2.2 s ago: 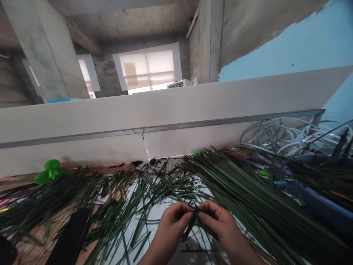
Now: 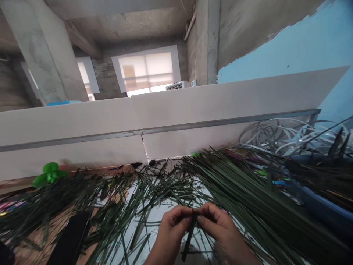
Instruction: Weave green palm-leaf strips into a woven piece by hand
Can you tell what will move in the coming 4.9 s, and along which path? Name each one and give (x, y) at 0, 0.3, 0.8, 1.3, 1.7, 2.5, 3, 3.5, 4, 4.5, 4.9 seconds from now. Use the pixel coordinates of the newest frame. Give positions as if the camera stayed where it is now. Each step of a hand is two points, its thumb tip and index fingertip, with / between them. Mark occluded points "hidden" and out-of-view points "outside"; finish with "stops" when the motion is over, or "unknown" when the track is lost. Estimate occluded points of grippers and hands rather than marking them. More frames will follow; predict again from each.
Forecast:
left hand: (195, 216)/(196, 216) (196, 217)/(198, 217) (194, 213)/(192, 215) (195, 216)/(190, 218) (190, 215)/(192, 222) (193, 219)/(194, 223) (189, 217)/(194, 223) (189, 221)/(190, 225) (189, 223)/(191, 225) (190, 222)/(194, 227) (180, 208)/(184, 206)
right hand: (196, 215)/(198, 218) (196, 216)/(197, 218) (195, 215)/(197, 218) (195, 216)/(198, 220) (198, 210)/(199, 213) (199, 212)/(199, 215) (199, 214)/(198, 221) (197, 217)/(196, 224) (195, 220)/(194, 227) (195, 222)/(197, 227) (198, 215)/(201, 219)

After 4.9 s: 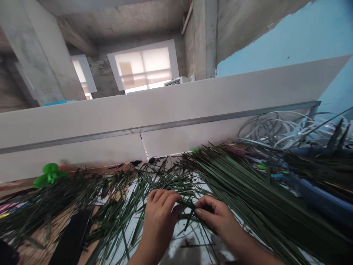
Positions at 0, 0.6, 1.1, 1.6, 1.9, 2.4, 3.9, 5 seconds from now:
left hand: (178, 204)/(183, 202) (184, 206)/(188, 206) (189, 212)/(193, 212) (192, 217)/(194, 214) (187, 210)/(190, 212) (186, 208)/(186, 211) (177, 204)/(179, 194) (188, 207)/(185, 211)
right hand: (197, 210)/(199, 214) (195, 211)/(198, 213) (194, 211)/(198, 214) (194, 213)/(198, 215) (193, 214)/(196, 218) (191, 216)/(197, 221) (195, 209)/(199, 212) (194, 213)/(198, 217)

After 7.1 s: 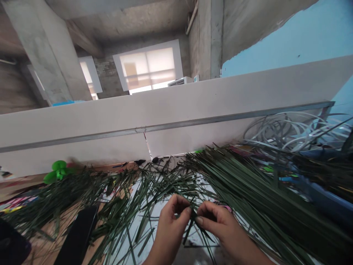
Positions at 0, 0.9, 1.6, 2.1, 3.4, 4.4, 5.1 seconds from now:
woven green palm-leaf piece: (194, 214) (196, 211) (201, 201) (202, 200) (197, 212) (195, 212) (193, 215)
left hand: (190, 209)/(189, 209) (193, 206)/(191, 199) (219, 241)/(211, 245) unknown
right hand: (196, 218)/(202, 222) (198, 211)/(202, 215) (205, 198)/(207, 200) (206, 198)/(207, 201) (197, 212)/(203, 217) (197, 213)/(203, 219) (196, 219)/(203, 223)

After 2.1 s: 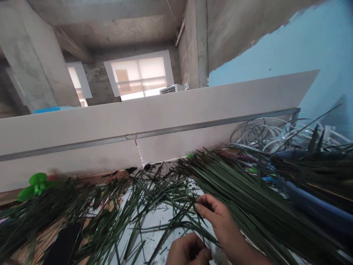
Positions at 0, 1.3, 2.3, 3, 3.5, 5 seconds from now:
woven green palm-leaf piece: (192, 207) (187, 219) (185, 220) (183, 223) (183, 224) (187, 219)
right hand: (195, 205)/(197, 207) (187, 219)/(193, 225) (187, 221)/(194, 227) (186, 227)/(193, 231) (187, 229)/(192, 233) (187, 219)/(192, 223)

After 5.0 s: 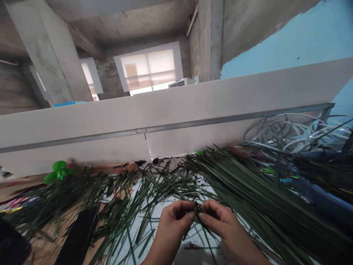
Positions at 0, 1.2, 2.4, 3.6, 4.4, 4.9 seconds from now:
left hand: (199, 214)/(196, 207) (192, 215)/(192, 212) (198, 217)/(195, 214) (196, 221)/(194, 215) (197, 216)/(195, 217) (194, 216)/(195, 216)

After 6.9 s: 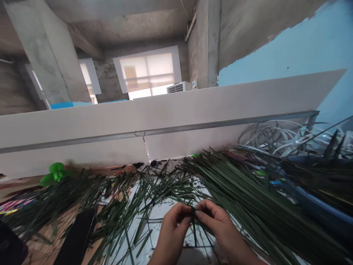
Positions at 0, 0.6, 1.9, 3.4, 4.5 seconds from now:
left hand: (192, 217)/(193, 218) (194, 215)/(191, 219) (188, 210)/(189, 219) (186, 214)/(189, 216) (189, 215)/(191, 218)

